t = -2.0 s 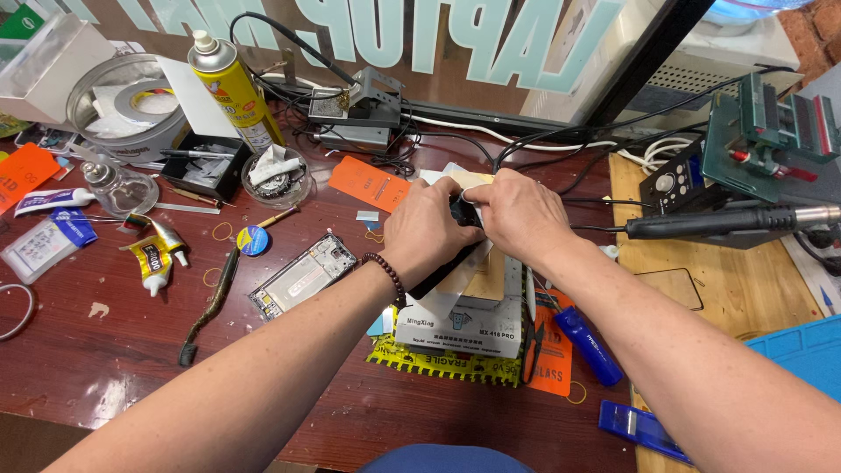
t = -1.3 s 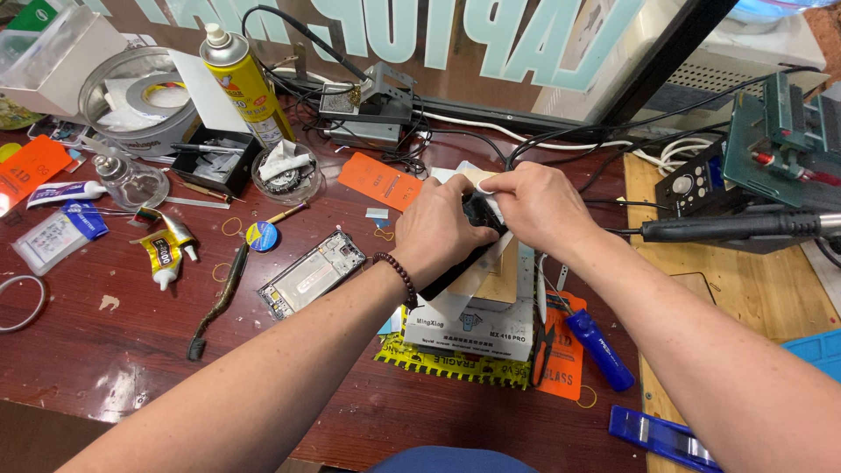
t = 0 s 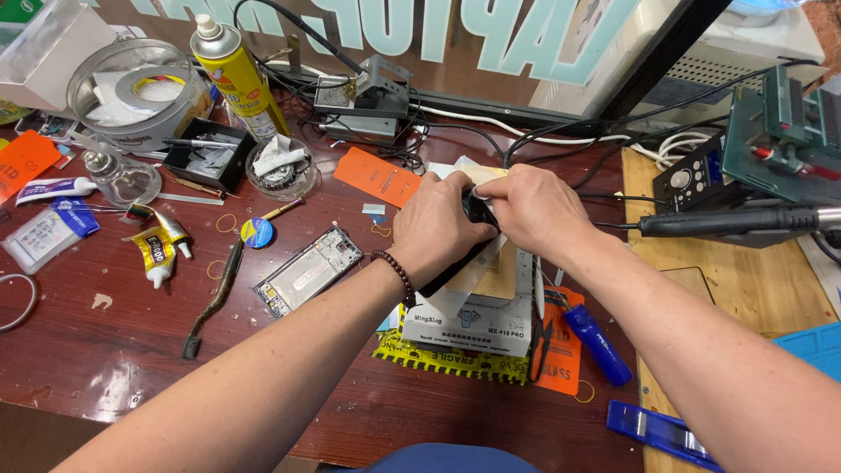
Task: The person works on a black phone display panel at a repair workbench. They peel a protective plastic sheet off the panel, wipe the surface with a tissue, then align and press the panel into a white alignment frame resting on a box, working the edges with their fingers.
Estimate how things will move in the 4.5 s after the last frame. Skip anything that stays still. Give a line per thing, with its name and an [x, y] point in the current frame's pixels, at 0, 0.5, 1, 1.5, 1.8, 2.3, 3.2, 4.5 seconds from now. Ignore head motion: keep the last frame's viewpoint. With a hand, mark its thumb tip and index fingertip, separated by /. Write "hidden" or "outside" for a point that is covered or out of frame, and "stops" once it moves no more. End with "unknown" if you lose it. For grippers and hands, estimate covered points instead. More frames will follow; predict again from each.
white tissue: [485, 202] [510, 214] [506, 219] [492, 208] [498, 207] [517, 222] [486, 218] [503, 222]
left hand: [490, 237]/[466, 193] [491, 236]/[467, 190] [492, 235]/[469, 188] [491, 234]/[469, 190] [489, 235]/[467, 192] [462, 214]/[468, 186] [463, 222]/[463, 188] [481, 233]/[463, 189]
right hand: [500, 199]/[480, 192] [519, 205]/[502, 196] [523, 217]/[504, 210] [508, 206]/[488, 199] [512, 205]/[494, 198] [531, 217]/[515, 209] [501, 233]/[487, 220] [518, 227]/[504, 220]

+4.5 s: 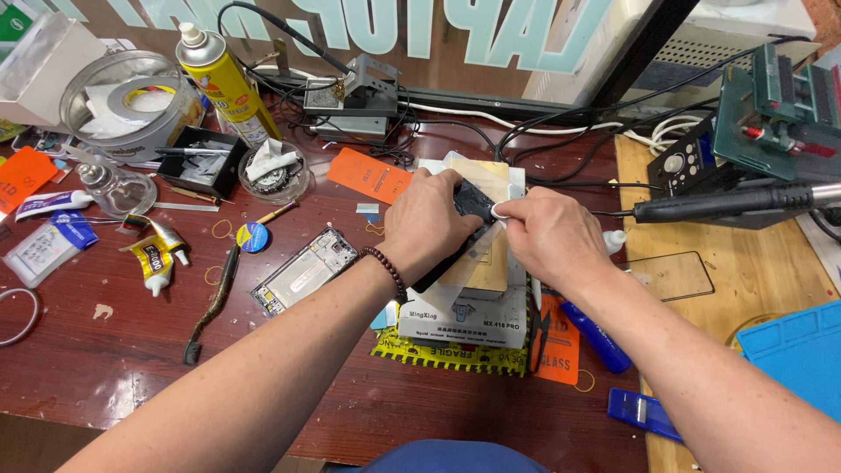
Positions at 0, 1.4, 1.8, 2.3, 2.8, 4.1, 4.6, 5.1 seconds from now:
white tissue: [498, 215] [485, 195] [473, 187] [487, 187] [492, 204] [493, 204] [481, 196] [477, 193]
right hand: [513, 219]/[499, 213] [504, 199]/[483, 191] [493, 192]/[473, 184] [502, 187]/[483, 178] [507, 204]/[488, 195] [510, 202]/[490, 196] [500, 202]/[481, 194] [495, 197]/[482, 191]

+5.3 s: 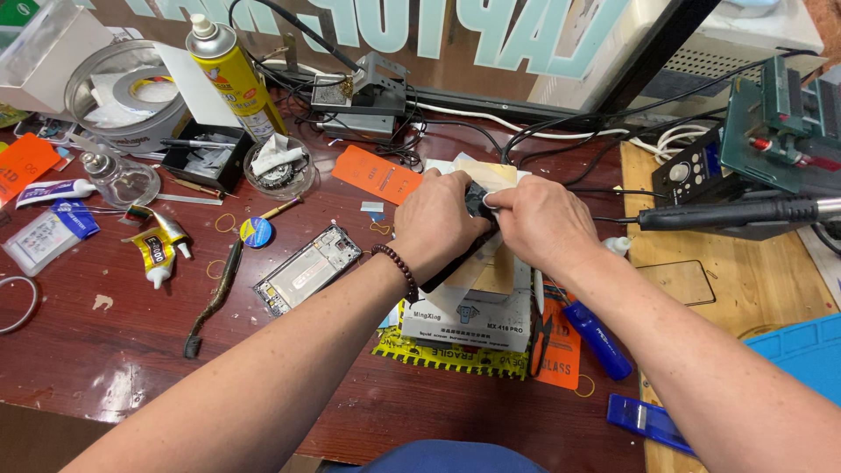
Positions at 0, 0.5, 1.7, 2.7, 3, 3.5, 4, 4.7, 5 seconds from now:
left hand: [485, 227]/[465, 193] [482, 226]/[467, 193] [486, 225]/[467, 197] [487, 230]/[468, 191] [486, 228]/[468, 194] [488, 228]/[468, 193] [487, 227]/[468, 190] [485, 230]/[457, 177] [486, 230]/[462, 187]
right hand: [509, 212]/[490, 205] [504, 201]/[484, 192] [505, 197]/[484, 189] [515, 205]/[500, 196] [502, 198]/[486, 189] [507, 198]/[490, 189] [514, 198]/[499, 187] [513, 199]/[499, 190] [503, 200]/[488, 189]

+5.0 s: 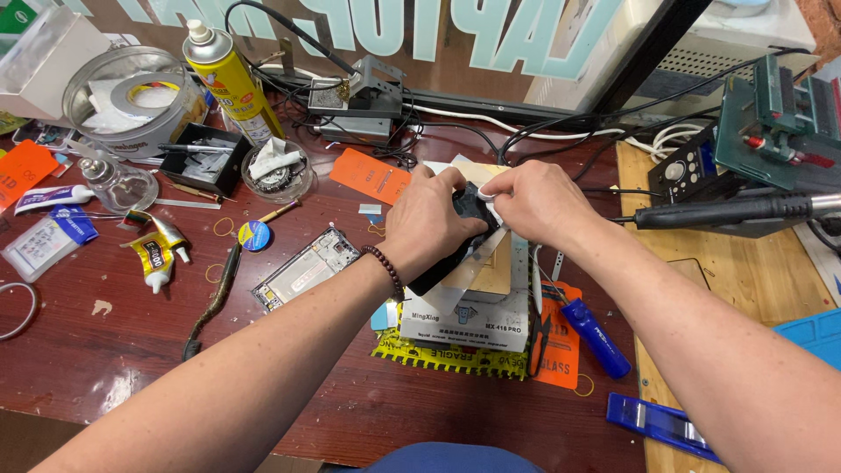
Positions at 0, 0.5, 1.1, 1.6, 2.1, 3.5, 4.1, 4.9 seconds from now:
right hand: [501, 200]/[485, 190] [500, 191]/[484, 184] [506, 188]/[487, 179] [514, 203]/[496, 197] [509, 204]/[490, 197] [504, 205]/[486, 197] [509, 205]/[490, 198] [518, 212]/[498, 204]

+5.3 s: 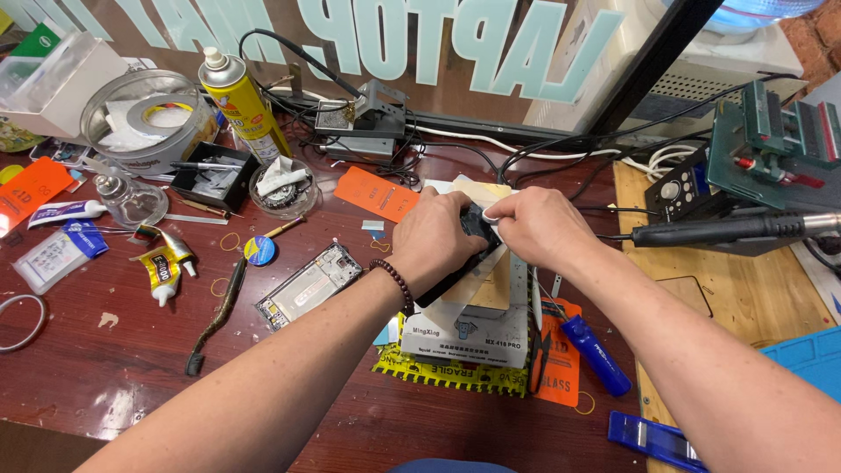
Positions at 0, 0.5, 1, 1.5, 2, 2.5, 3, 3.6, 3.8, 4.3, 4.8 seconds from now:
black phone display panel: [460, 258] [460, 257] [459, 256] [459, 257] [452, 251] [442, 238] stops
white tissue: [491, 221] [500, 220] [511, 234] [506, 235] [498, 214] [500, 229] [496, 225] [495, 223] [504, 232] [497, 228] [492, 222]

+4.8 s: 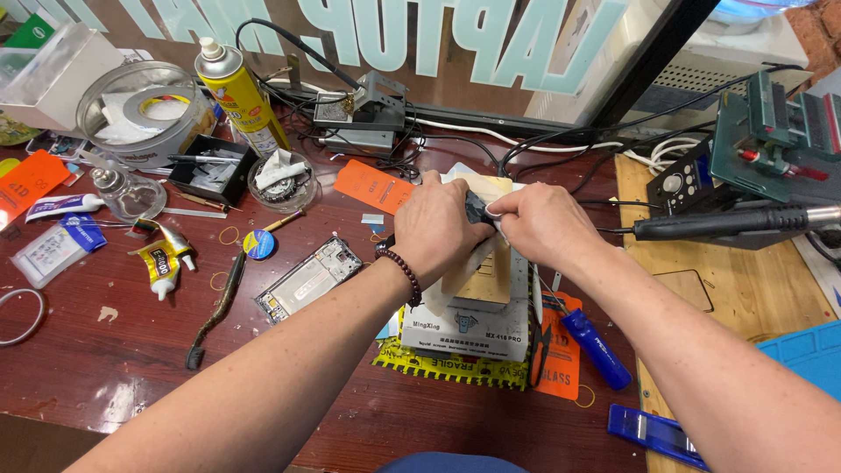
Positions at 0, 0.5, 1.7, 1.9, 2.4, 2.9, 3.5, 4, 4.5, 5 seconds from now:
black phone display panel: [444, 230] [444, 229] [446, 229] [445, 230] [446, 229] [446, 229] [446, 230] [444, 229] [447, 230] [464, 242]
white tissue: [493, 215] [502, 218] [514, 229] [505, 222] [515, 224] [507, 228] [511, 232] [503, 229] [517, 217] [552, 216]
translucent protective plastic sheet: [464, 267] [464, 267] [465, 267] [465, 267] [465, 266] [465, 267] [464, 267] [461, 267] [464, 267] [484, 262]
right hand: [510, 216]/[491, 209] [512, 212]/[498, 203] [525, 221]/[509, 215] [517, 213]/[498, 205] [528, 218]/[510, 213] [520, 228]/[503, 221] [523, 231]/[509, 223] [514, 227]/[497, 221] [518, 204]/[504, 198] [562, 201]/[552, 198]

